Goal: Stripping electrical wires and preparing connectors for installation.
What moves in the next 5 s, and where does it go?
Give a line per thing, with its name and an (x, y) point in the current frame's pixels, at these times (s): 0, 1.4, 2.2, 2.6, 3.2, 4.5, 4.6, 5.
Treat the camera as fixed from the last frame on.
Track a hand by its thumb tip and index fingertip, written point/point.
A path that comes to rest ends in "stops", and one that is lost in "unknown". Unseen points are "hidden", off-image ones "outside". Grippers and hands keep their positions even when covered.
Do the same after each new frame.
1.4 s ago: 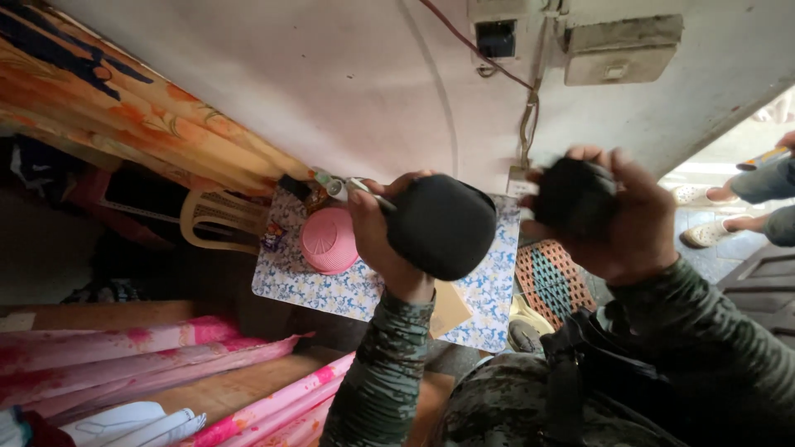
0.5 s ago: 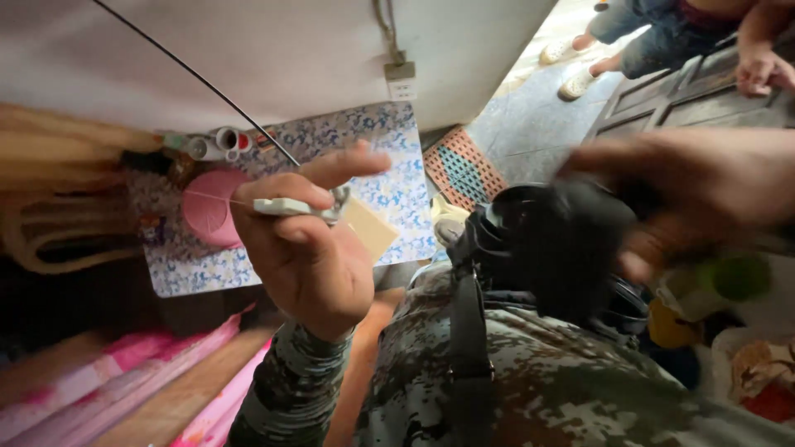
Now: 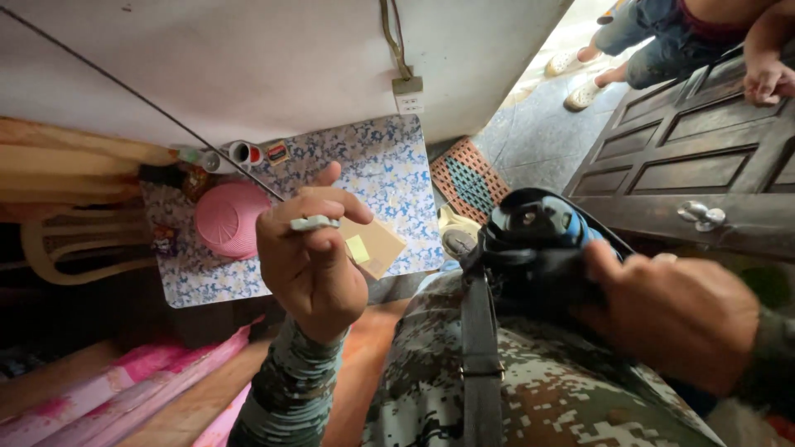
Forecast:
black fiber cleaver: hidden (352, 144) (423, 45) (375, 62) (359, 79) (370, 58) (364, 67) (358, 58)
white fiber holder guide: (313, 223) (265, 97) (268, 89) (330, 116) (323, 124) (317, 122) (318, 128) (310, 129)
thin black cable: (143, 99) outside outside outside outside outside outside outside
left hand: (330, 238)/(321, 211) (275, 106)/(291, 98) (280, 103)/(297, 99) (334, 121)/(321, 109) (327, 126)/(311, 123) (376, 193)/(321, 169) (387, 199)/(351, 185) (333, 130)/(329, 100)
right hand: (584, 315)/(615, 273) (371, 178)/(348, 101) (427, 63)/(402, 33) (393, 95)/(369, 38) (374, 133)/(346, 30) (359, 111)/(350, 50) (355, 113)/(347, 55) (353, 115)/(339, 47)

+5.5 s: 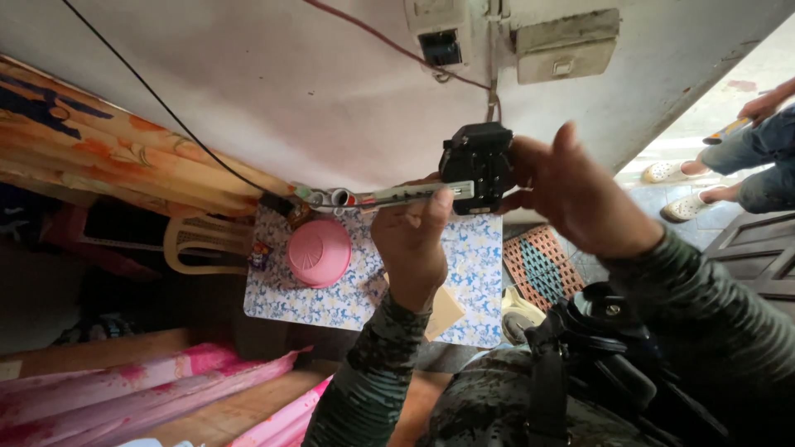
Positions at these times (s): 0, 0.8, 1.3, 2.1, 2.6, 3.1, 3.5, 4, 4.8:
black fiber cleaver: (476, 169) (471, 180) (473, 173) (469, 184) (463, 177) (460, 180) (440, 183) (467, 214) (557, 217)
white fiber holder guide: (425, 192) (418, 195) (414, 184) (412, 195) (416, 199) (415, 201) (398, 209) (423, 229) (452, 246)
thin black cable: (168, 109) (152, 105) (163, 114) (180, 128) (184, 117) (168, 124) (198, 162) (240, 159) (289, 161)
left hand: (445, 196)/(448, 191) (443, 195)/(444, 195) (441, 188)/(443, 193) (437, 193)/(435, 183) (436, 198)/(435, 196) (434, 200)/(432, 196) (415, 206)/(412, 208) (441, 231)/(437, 227) (472, 252)/(472, 252)
right hand: (565, 131)/(476, 138) (494, 165)/(463, 150) (491, 200)/(462, 153) (478, 241)/(463, 169) (556, 111)/(513, 133) (501, 212)/(492, 207) (568, 245)/(575, 236) (531, 195)/(514, 189) (582, 197)/(545, 184)

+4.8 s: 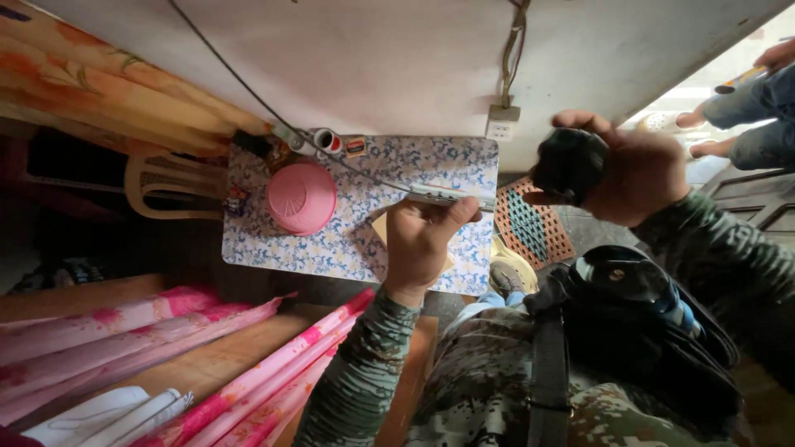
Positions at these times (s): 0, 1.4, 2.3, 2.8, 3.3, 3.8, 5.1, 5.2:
black zippered case: (635, 347) (635, 347) (635, 347) (635, 347) (635, 347) (663, 359) (556, 239) (541, 234)
black fiber cleaver: (570, 165) hidden hidden hidden hidden hidden (584, 292) (577, 293)
white fiber holder guide: (447, 197) (427, 215) (411, 240) (542, 206) (665, 245) (736, 418) hidden hidden
thin black cable: (248, 89) (316, 105) (354, 51) (385, 6) stops
left hand: (470, 205)/(470, 205) (426, 220)/(420, 203) (401, 240)/(374, 214) (529, 208)/(504, 171) (670, 265)/(667, 268) (644, 377)/(673, 345) (513, 253)/(532, 215) (480, 234)/(552, 220)
right hand: (603, 141)/(558, 125) (416, 204)/(409, 193) (456, 196)/(464, 180) (592, 254)/(571, 247) (673, 297)/(676, 255) (769, 431)/(786, 446) (576, 296)/(607, 263) (568, 295)/(596, 261)

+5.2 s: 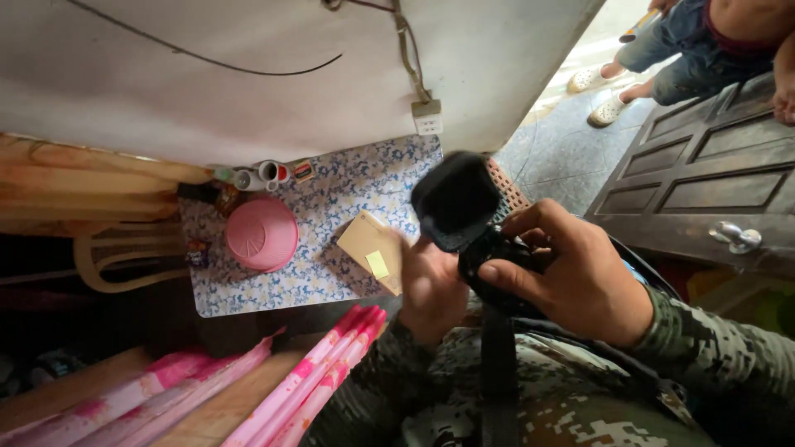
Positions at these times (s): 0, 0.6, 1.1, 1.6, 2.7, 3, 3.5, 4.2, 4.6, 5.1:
black zippered case: (462, 217) (459, 250) (460, 229) (423, 226) (448, 251) (442, 275) (457, 317) (544, 258) (634, 303) (571, 296)
left hand: (401, 235)/(466, 202) (412, 247)/(442, 207) (417, 239)/(442, 206) (387, 239)/(425, 217) (446, 277)/(446, 229) (431, 316)/(466, 246) (437, 350)/(478, 289) (567, 311)/(527, 162) (554, 298)/(567, 250) (547, 230)/(557, 216)
right hand: (490, 272)/(509, 232) (480, 284)/(467, 217) (516, 226)/(505, 187) (467, 282)/(472, 246) (526, 235)/(486, 224) (524, 281)/(491, 271) (530, 301)/(496, 280) (560, 290)/(539, 227) (649, 346)/(626, 269) (605, 338)/(601, 304)

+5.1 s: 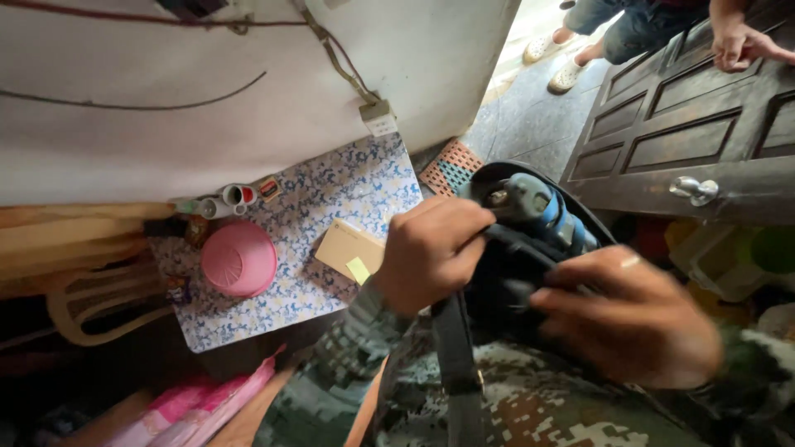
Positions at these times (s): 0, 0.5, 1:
blue and gray optical power meter: (534, 209) (530, 224) (541, 264)
left hand: (482, 233)/(487, 218) (465, 303)/(466, 294) (486, 226)/(493, 218)
right hand: (555, 333)/(543, 301) (546, 266)/(568, 209) (573, 307)/(551, 233)

